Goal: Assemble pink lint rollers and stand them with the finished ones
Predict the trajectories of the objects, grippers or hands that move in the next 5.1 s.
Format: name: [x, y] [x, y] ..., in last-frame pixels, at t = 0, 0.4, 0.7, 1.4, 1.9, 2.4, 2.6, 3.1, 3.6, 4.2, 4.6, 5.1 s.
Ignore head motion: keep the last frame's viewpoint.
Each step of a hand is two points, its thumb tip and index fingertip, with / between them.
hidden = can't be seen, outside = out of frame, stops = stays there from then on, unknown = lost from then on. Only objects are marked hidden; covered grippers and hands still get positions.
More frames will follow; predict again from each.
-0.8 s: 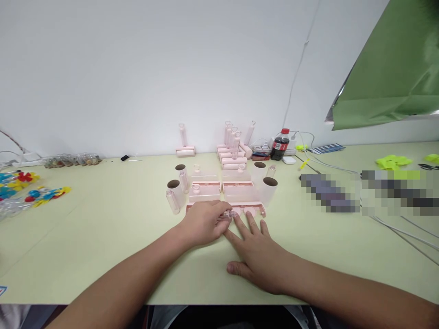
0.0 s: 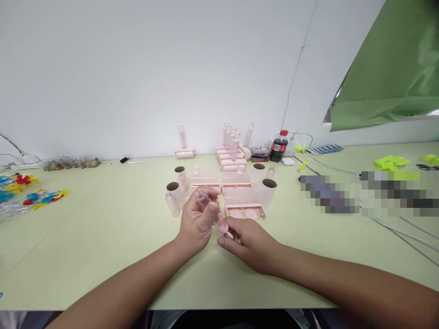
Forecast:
clear pink handle tube: [210, 208] [214, 207] [213, 207] [219, 209] [228, 214] [236, 224] [237, 226] [249, 211] [271, 195] [265, 203] [267, 200] [270, 197]
pink handle cap with loop: [224, 228] [233, 226] [253, 205] [268, 202] [277, 198] [246, 187] [243, 187] stops
round pink end disc: [251, 215] [251, 215] [251, 215] [251, 215] [251, 215] [251, 215] [251, 215] [251, 215] [251, 215] [251, 215] [251, 215] [253, 224]
left hand: [215, 201]/[217, 196] [224, 199]/[226, 225] [222, 202]/[224, 221] [230, 210]/[230, 225] [243, 230]/[231, 230] [248, 243]/[230, 241] [249, 245]/[232, 243] [251, 242]/[241, 230] [245, 246]/[241, 243] [243, 247]/[241, 244] [243, 246]/[243, 242] [262, 264]/[255, 235]
right hand: [220, 242]/[225, 239] [228, 240]/[236, 249] [247, 212]/[258, 222] [264, 201]/[273, 215] [270, 202]/[289, 206] [245, 190]/[257, 197] [242, 188]/[258, 200] [247, 215]/[250, 216] [267, 199]/[273, 200] [265, 211]/[265, 209] [277, 210]/[275, 209] [268, 207]/[271, 205]

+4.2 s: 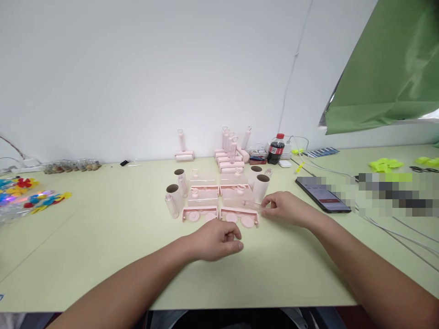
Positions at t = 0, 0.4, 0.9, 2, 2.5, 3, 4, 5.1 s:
clear pink handle tube: [263, 205] [264, 201] [275, 198] [269, 195] stops
white adhesive paper roll: [261, 187] [261, 187] [261, 187] [261, 187] [265, 187] [280, 165] [218, 210] [232, 222]
round pink end disc: [232, 218] [232, 218] [232, 219] [234, 215] [234, 215] [234, 215] [240, 232] [241, 213]
left hand: [241, 248]/[239, 245] [241, 247]/[242, 243] [260, 264]/[253, 236] [253, 278]/[258, 265] [249, 265]/[253, 257] [249, 244]/[251, 231] [233, 219]/[224, 213] [242, 234]/[240, 214]
right hand: [263, 212]/[263, 210] [274, 211]/[273, 210] [265, 208]/[269, 207] [282, 184]/[268, 176] [277, 185]/[273, 188] [291, 189]/[287, 186] [239, 235]/[239, 234] [243, 221]/[247, 221]

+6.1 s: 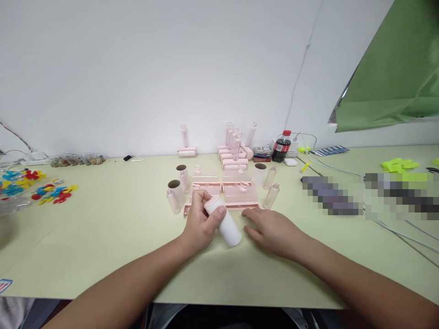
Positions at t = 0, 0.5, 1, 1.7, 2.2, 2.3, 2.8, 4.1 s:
white adhesive paper roll: [224, 222] [230, 213] [223, 205] [231, 205] [231, 203] [232, 204] [231, 205] [224, 207]
round pink end disc: [250, 213] [249, 212] [248, 212] [253, 204] [250, 200] [251, 200] [249, 195] [228, 186]
pink roller frame: [241, 207] [241, 207] [241, 207] [241, 207] [241, 207] [241, 207] [241, 207] [238, 237]
left hand: [223, 206]/[212, 201] [213, 194]/[206, 205] [206, 194]/[211, 196] [216, 194]/[220, 198] [218, 195]/[220, 199] [219, 195]/[221, 200] [234, 214]/[234, 202] [229, 208]/[219, 186]
right hand: [248, 224]/[245, 220] [246, 230]/[242, 229] [251, 213]/[255, 216] [255, 199]/[250, 197] [252, 204]/[251, 193] [253, 203]/[252, 192] [261, 202]/[261, 187] [252, 222]/[248, 223]

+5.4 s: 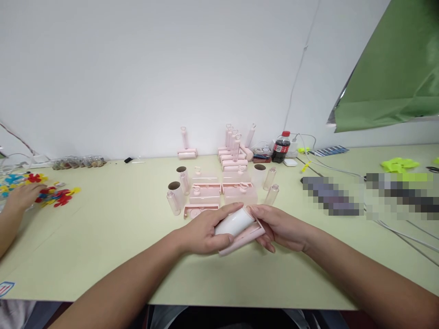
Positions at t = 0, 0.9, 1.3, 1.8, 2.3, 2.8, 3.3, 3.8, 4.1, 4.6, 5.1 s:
clear pink handle tube: [271, 196] [271, 196] [271, 196] [271, 196] [271, 196] [261, 203] [252, 218] [246, 218] [246, 218] [248, 221] [250, 214]
white adhesive paper roll: [235, 223] [234, 230] [232, 225] [230, 219] [217, 212] [210, 208] [215, 214] [215, 215] [215, 215] [217, 217] [217, 211]
round pink end disc: [250, 213] [245, 229] [242, 221] [241, 215] [219, 193] hidden hidden hidden hidden [219, 195] [217, 192]
pink roller frame: [244, 239] [248, 225] [244, 221] [243, 217] [227, 214] [222, 209] [226, 217] [226, 218] [226, 218] [228, 219] [229, 214]
left hand: [234, 241]/[244, 205] [247, 240]/[233, 231] [244, 232]/[231, 227] [242, 224]/[233, 222] [229, 212]/[224, 210] [221, 200]/[220, 202] [225, 207]/[225, 210] [225, 209]/[223, 207] [226, 210]/[222, 206] [229, 216]/[224, 205] [232, 213]/[223, 199]
right hand: [248, 208]/[245, 226] [242, 227]/[248, 224] [241, 221]/[243, 219] [240, 224]/[234, 214] [279, 188]/[276, 174] [257, 208]/[262, 210] [249, 232]/[250, 222] [250, 225]/[242, 216] [249, 224]/[240, 215] [248, 225]/[237, 210] [271, 192]/[253, 189]

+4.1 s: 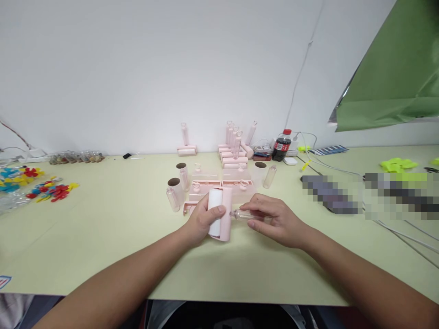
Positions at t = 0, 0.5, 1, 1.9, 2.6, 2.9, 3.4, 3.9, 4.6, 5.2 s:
clear pink handle tube: [247, 215] [248, 218] [250, 211] [242, 196] [248, 209] [247, 210] [244, 209] [244, 210] [249, 195] [214, 216]
pink handle cap with loop: [244, 186] [244, 186] [244, 186] [269, 191] [275, 212] [274, 214] [269, 211] [270, 215] [268, 211] [210, 240]
white adhesive paper roll: [215, 212] [217, 214] [217, 208] [205, 202] [208, 205] [208, 206] [208, 207] [210, 206] [214, 171] [223, 177]
round pink end disc: hidden [219, 192] [217, 189] [201, 181] hidden hidden hidden hidden hidden hidden
pink roller frame: [226, 215] [228, 216] [229, 211] [216, 202] [220, 206] [221, 206] [221, 208] [220, 208] [225, 180] [219, 189]
left hand: [225, 207]/[222, 203] [229, 214]/[224, 202] [232, 210]/[223, 196] [219, 198]/[213, 190] [224, 204]/[217, 191] [224, 205]/[216, 191] [225, 203]/[217, 192] [225, 202]/[220, 196] [210, 189]/[224, 189] [222, 199]/[223, 198]
right hand: [249, 221]/[240, 212] [248, 222]/[237, 207] [271, 190]/[253, 187] [271, 187]/[273, 182] [277, 186]/[255, 211] [275, 185]/[270, 218] [269, 189]/[270, 215] [266, 199]/[254, 217] [266, 200]/[243, 190] [249, 200]/[243, 189]

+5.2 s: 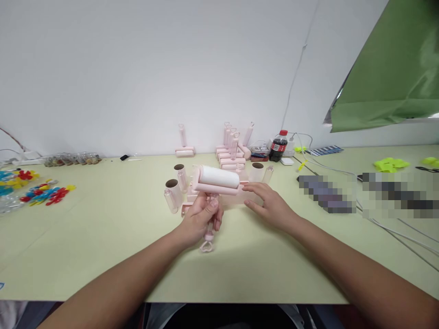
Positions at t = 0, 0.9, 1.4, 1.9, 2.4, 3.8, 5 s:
clear pink handle tube: [211, 218] hidden hidden hidden hidden [234, 224] [199, 133]
pink handle cap with loop: [208, 241] hidden hidden hidden hidden [234, 252] [195, 120]
white adhesive paper roll: [220, 178] [239, 197] [240, 200] [239, 200] hidden hidden hidden
pink roller frame: [217, 190] [232, 205] [232, 207] [232, 207] [233, 206] [235, 195] [203, 143]
translucent pink roller cover: [239, 196] [257, 180] [247, 191] [245, 192] [242, 197] [236, 183] [204, 148]
left hand: [219, 200]/[221, 199] [226, 210]/[229, 212] [226, 211]/[229, 213] [227, 210]/[231, 211] [230, 213]/[229, 220] [240, 220]/[232, 209] [197, 132]/[197, 130]
right hand: [246, 200]/[240, 190] [263, 192]/[258, 184] [257, 199]/[253, 189] [254, 204]/[250, 191] [245, 215]/[237, 184] [236, 219]/[236, 233] [249, 200]/[244, 203]

